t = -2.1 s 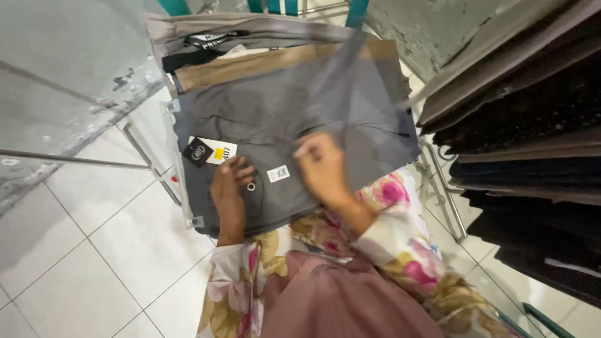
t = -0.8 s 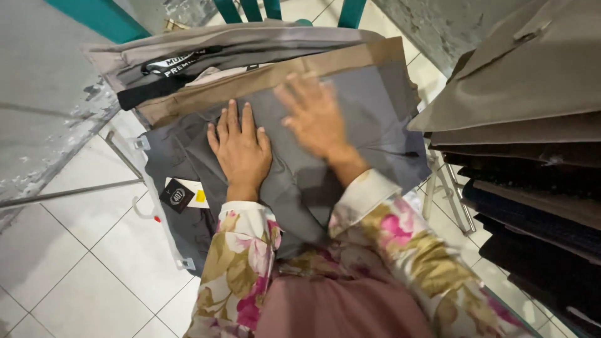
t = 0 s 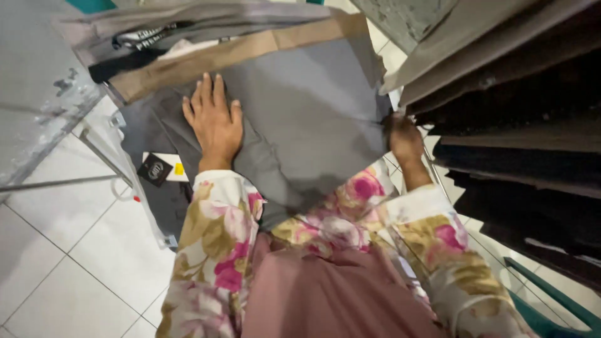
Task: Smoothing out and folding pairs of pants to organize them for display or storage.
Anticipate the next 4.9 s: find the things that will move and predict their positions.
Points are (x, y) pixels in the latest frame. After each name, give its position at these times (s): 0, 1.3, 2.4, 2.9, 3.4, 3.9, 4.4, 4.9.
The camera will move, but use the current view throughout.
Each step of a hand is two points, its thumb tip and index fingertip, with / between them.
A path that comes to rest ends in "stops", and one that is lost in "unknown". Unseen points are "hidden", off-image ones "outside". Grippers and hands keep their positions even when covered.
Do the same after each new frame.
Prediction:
dark grey pants on a clear clip hanger: (258, 136) (270, 142) (261, 131) (256, 134) (261, 136) (263, 138) stops
left hand: (238, 105)/(219, 78) (251, 198)/(241, 173) (249, 88)/(222, 64) (275, 106)/(252, 77) (271, 159)/(261, 115) (270, 149)/(260, 122) (277, 157)/(257, 127) (242, 174)/(219, 165)
right hand: (391, 118)/(395, 118) (356, 116)/(373, 96) (280, 76)/(283, 40) (284, 128)/(279, 93) (328, 124)/(340, 92) (329, 158)/(322, 129) (306, 146)/(302, 121) (283, 164)/(278, 146)

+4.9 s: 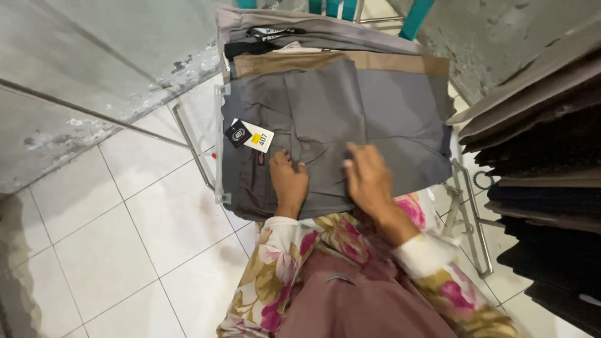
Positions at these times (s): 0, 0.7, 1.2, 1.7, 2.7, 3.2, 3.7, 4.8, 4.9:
dark grey pants on a clear clip hanger: (336, 139) (334, 141) (331, 138) (328, 137) (328, 135) (321, 134) (330, 134) (323, 126) (322, 122)
left hand: (303, 166)/(288, 152) (307, 135)/(297, 127) (295, 123)/(292, 122) (328, 122)/(321, 107) (307, 148)/(306, 126) (282, 109)/(282, 93) (260, 67)/(256, 71) (244, 72)/(236, 69) (236, 67)/(226, 64)
right hand: (346, 162)/(348, 145) (306, 187)/(304, 166) (301, 172)/(310, 166) (386, 140)/(390, 115) (439, 144)/(449, 142) (425, 77)/(428, 71) (453, 87)/(457, 83) (440, 67)/(441, 63) (439, 57)/(438, 53)

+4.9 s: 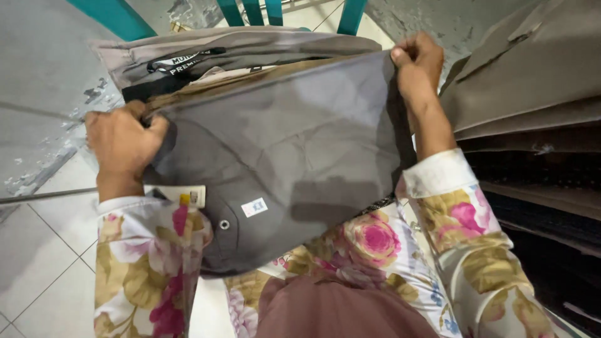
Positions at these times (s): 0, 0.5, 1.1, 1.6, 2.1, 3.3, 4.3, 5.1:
dark grey pants on a clear clip hanger: (280, 161) (277, 169) (289, 168) (296, 167) (290, 167) (291, 176) (283, 175) (295, 185)
left hand: (157, 121)/(144, 117) (299, 244)/(297, 224) (305, 260)/(303, 249) (183, 266)/(200, 250) (190, 278)/(176, 272) (199, 293)/(171, 309) (257, 188)/(232, 164) (208, 164)/(199, 149)
right hand: (399, 56)/(397, 53) (405, 93)/(396, 96) (431, 151)/(428, 149) (432, 161)/(439, 158) (440, 145)/(445, 136) (397, 99)/(406, 98) (380, 84)/(390, 73) (394, 84)/(403, 87)

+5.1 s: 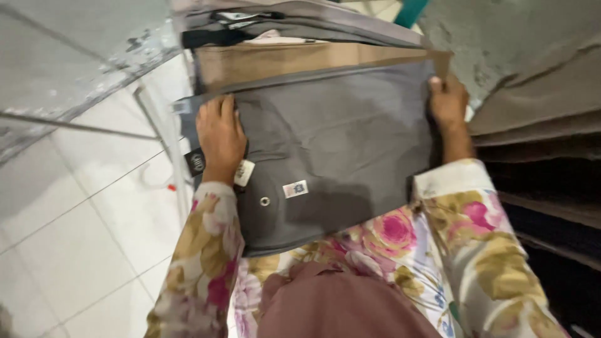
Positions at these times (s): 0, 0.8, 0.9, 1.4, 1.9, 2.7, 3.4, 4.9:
left hand: (237, 114)/(233, 96) (228, 78)/(220, 64) (229, 77)/(217, 68) (285, 112)/(264, 87) (280, 114)/(268, 83) (286, 110)/(265, 77) (275, 108)/(262, 77) (309, 190)/(290, 160)
right hand: (433, 78)/(441, 84) (446, 90)/(446, 103) (443, 98)/(446, 113) (324, 109)/(334, 88) (386, 83)/(396, 59) (386, 83)/(399, 59) (441, 68)/(445, 75) (440, 131)/(444, 120)

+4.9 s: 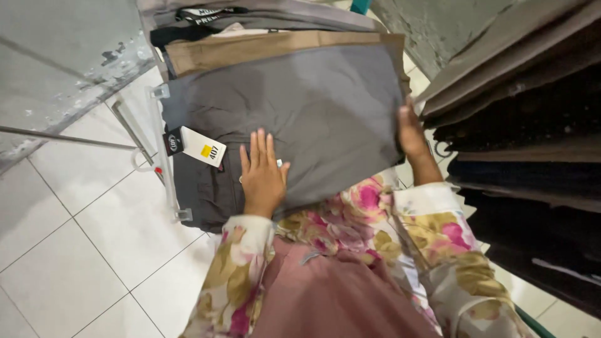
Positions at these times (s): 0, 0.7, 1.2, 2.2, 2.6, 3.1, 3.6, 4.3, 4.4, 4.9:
left hand: (290, 163)/(269, 136) (285, 203)/(289, 191) (283, 220)/(289, 207) (319, 171)/(309, 142) (347, 195)/(348, 170) (341, 196)/(351, 172) (317, 158)/(322, 140) (339, 128)/(331, 91) stops
right hand: (405, 101)/(408, 94) (422, 128)/(420, 133) (421, 149)/(434, 142) (356, 147)/(366, 118) (367, 122)/(378, 99) (307, 102)/(305, 73) (323, 221)/(313, 198) (409, 138)/(421, 146) (400, 127)/(416, 118) (379, 119)/(396, 99)

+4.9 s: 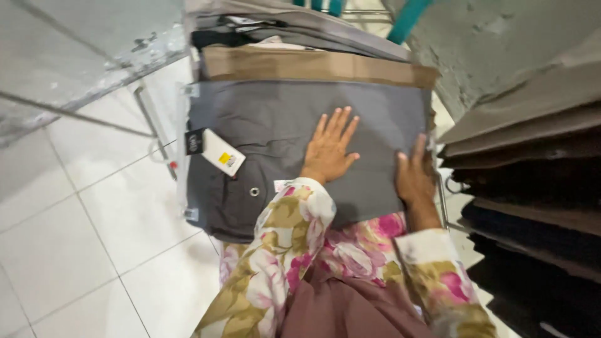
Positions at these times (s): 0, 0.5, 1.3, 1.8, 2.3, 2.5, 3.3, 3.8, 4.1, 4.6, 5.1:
dark grey pants on a clear clip hanger: (308, 158) (307, 157) (301, 161) (308, 162) (312, 156) (311, 158) (328, 140) (318, 153) (315, 156) (315, 150) (318, 152)
left hand: (357, 157)/(356, 119) (284, 121)/(264, 91) (262, 201)/(245, 174) (226, 104)/(219, 84) (216, 106)/(213, 88) (185, 122)/(189, 103) (236, 205)/(234, 208) (232, 249)/(228, 239) (268, 188)/(262, 180) (289, 194)/(269, 166) (259, 146)/(248, 144)
right hand: (401, 155)/(422, 138) (287, 129)/(287, 100) (360, 139)/(379, 116) (377, 109)/(386, 93) (410, 114)/(408, 100) (456, 104)/(455, 88) (430, 178)/(433, 184) (445, 216)/(441, 208) (373, 153)/(380, 144) (344, 126)/(359, 100) (304, 139)/(321, 108)

